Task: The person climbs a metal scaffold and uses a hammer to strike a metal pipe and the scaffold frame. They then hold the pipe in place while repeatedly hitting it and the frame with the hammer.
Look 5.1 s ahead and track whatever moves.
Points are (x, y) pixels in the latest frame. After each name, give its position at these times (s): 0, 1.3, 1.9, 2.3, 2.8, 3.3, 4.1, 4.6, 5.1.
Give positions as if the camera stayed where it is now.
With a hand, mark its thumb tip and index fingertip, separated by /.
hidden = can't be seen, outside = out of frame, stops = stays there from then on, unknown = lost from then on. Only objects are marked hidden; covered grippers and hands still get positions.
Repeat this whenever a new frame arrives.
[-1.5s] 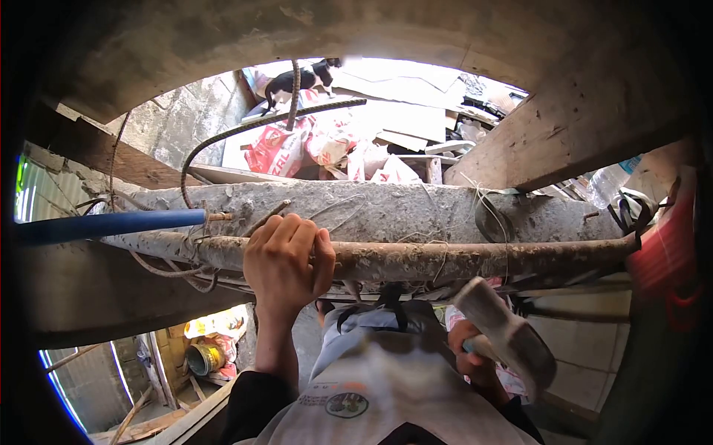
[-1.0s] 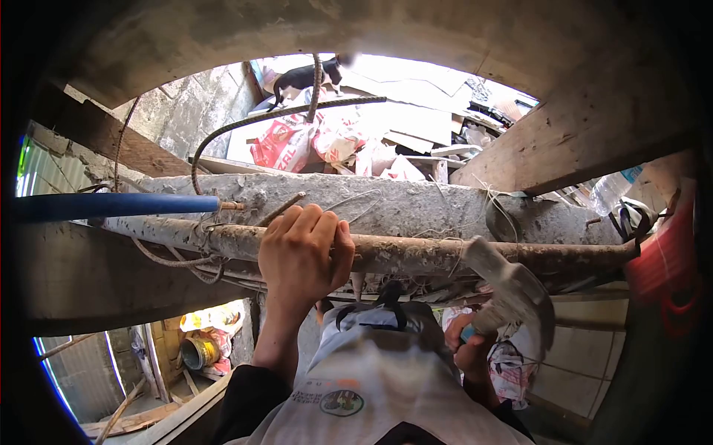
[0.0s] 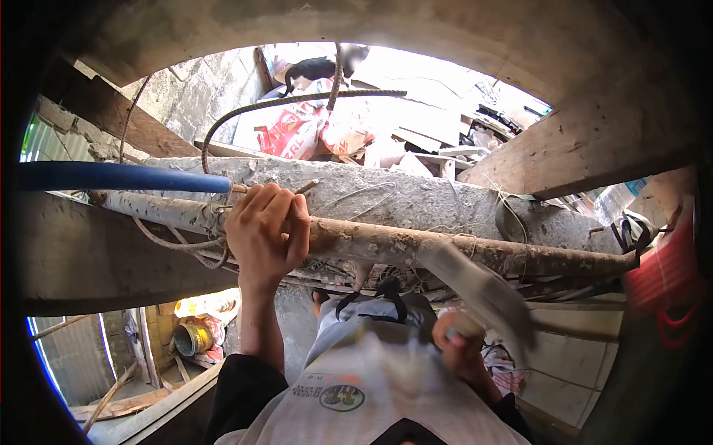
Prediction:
claw hammer with blue grip: (474, 306) (450, 291) (419, 288) (410, 283) (400, 291) (432, 297) (319, 260) (308, 259) (199, 251)
left hand: (295, 199)/(288, 216) (295, 202)/(288, 214) (270, 203)/(267, 212) (169, 253)/(180, 240) (174, 187)/(180, 195) (175, 186)/(175, 197) (174, 184)/(170, 205) (168, 190)/(168, 208) (70, 195)/(69, 201)
right hand: (449, 333)/(442, 338) (439, 325)/(434, 330) (412, 320)/(416, 325) (410, 319)/(412, 319) (391, 323)/(396, 321) (414, 335)/(410, 329) (325, 303)/(349, 315) (312, 319)/(324, 326) (204, 295)/(242, 312)

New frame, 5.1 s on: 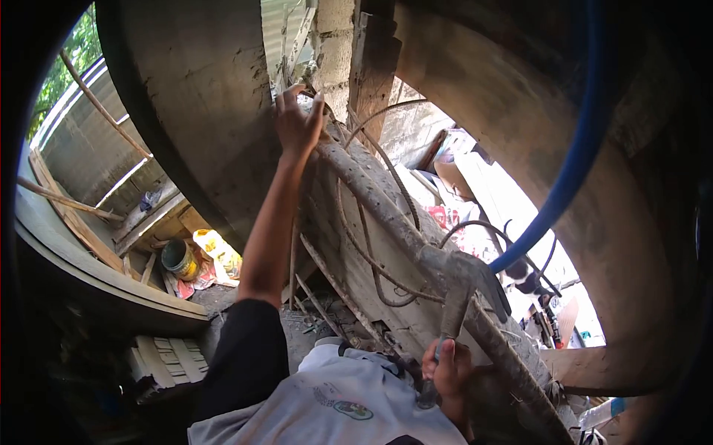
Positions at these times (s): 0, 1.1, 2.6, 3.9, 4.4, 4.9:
claw hammer with blue grip: (455, 308) (421, 253) (409, 201) (388, 167) (386, 169) (357, 148)
left hand: (321, 96)/(306, 94) (331, 106)/(328, 117) (331, 107)/(329, 115) (330, 105)/(331, 115) (329, 105)/(331, 114) (294, 97)/(329, 113)
right hand: (453, 342)/(431, 361) (402, 273)/(377, 297) (400, 219)/(364, 243) (381, 185)/(349, 212) (382, 184)/(352, 213) (358, 154)/(336, 183)

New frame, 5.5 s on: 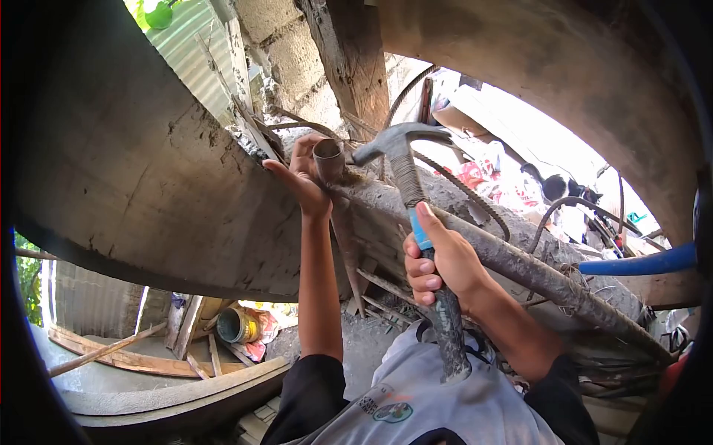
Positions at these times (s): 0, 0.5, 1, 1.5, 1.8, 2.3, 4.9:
claw hammer with blue grip: (411, 195) (402, 178) (396, 166) (380, 161) (449, 150) (420, 170) hidden
left hand: (262, 164)/(318, 139) (265, 168)/(318, 141) (262, 171)/(316, 141) (264, 175)/(318, 142) (265, 182)/(314, 146) (260, 190)/(306, 151) unknown
right hand: (425, 204)/(416, 255) (428, 203)/(450, 253) (421, 189)/(456, 234) (401, 183)/(432, 224) (466, 173)/(493, 226) (448, 191)/(476, 239) unknown

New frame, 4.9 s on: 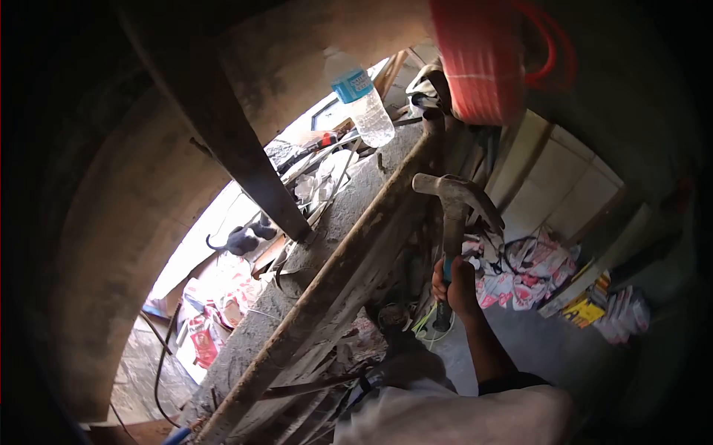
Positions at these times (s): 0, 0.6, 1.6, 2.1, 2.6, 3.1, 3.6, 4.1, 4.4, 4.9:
claw hammer with blue grip: hidden (482, 191) (435, 183) (435, 186) (459, 190) (491, 205) (486, 202) (448, 209) (464, 257) (397, 281)

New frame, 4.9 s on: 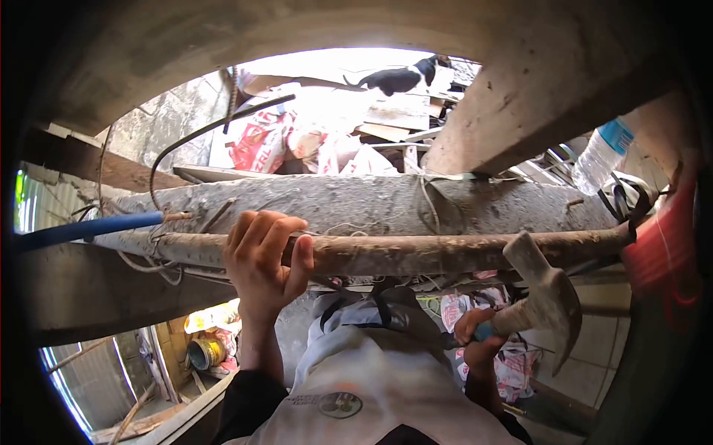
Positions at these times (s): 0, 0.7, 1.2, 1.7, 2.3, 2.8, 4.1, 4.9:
claw hammer with blue grip: (517, 317) (416, 298) (420, 356) (404, 324) (399, 377) (375, 357) (386, 354) (398, 362)
left hand: (302, 234)/(293, 232) (229, 224)/(220, 241) unknown
right hand: (497, 340)/(467, 328) (394, 340)/(393, 335) (377, 373)/(376, 356) (370, 353)/(364, 341) (362, 395)/(350, 365) (334, 380)/(340, 356) (365, 379)/(358, 357) (369, 380)/(365, 347)

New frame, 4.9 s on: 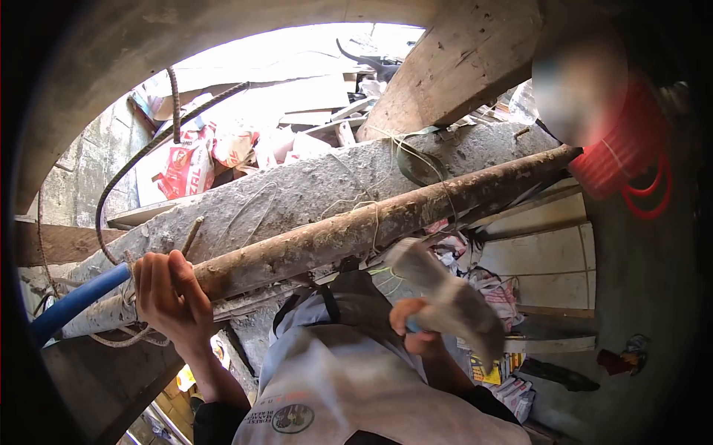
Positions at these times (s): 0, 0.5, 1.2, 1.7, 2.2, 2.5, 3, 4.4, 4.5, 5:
claw hammer with blue grip: (438, 315) (460, 270) (500, 302) (490, 278) (462, 298) (431, 261) (440, 256) (311, 291) (326, 305) (312, 298)
left hand: (173, 254)/(176, 279) (174, 254)/(177, 278) (174, 252)/(179, 277) (174, 252)/(177, 273) (173, 252)/(176, 274) (171, 252)/(176, 276) (175, 254)/(177, 281) (82, 311)/(93, 311) (81, 311)/(92, 310) (82, 309)/(91, 305)
right hand: (423, 343)/(397, 318) (450, 303)/(422, 294) (475, 319)/(434, 303) (471, 305)/(430, 297) (450, 315)/(414, 304) (430, 298)/(407, 299) (437, 294)/(412, 297) (318, 345)/(322, 338) (318, 353)/(329, 347) (315, 342)/(316, 351)

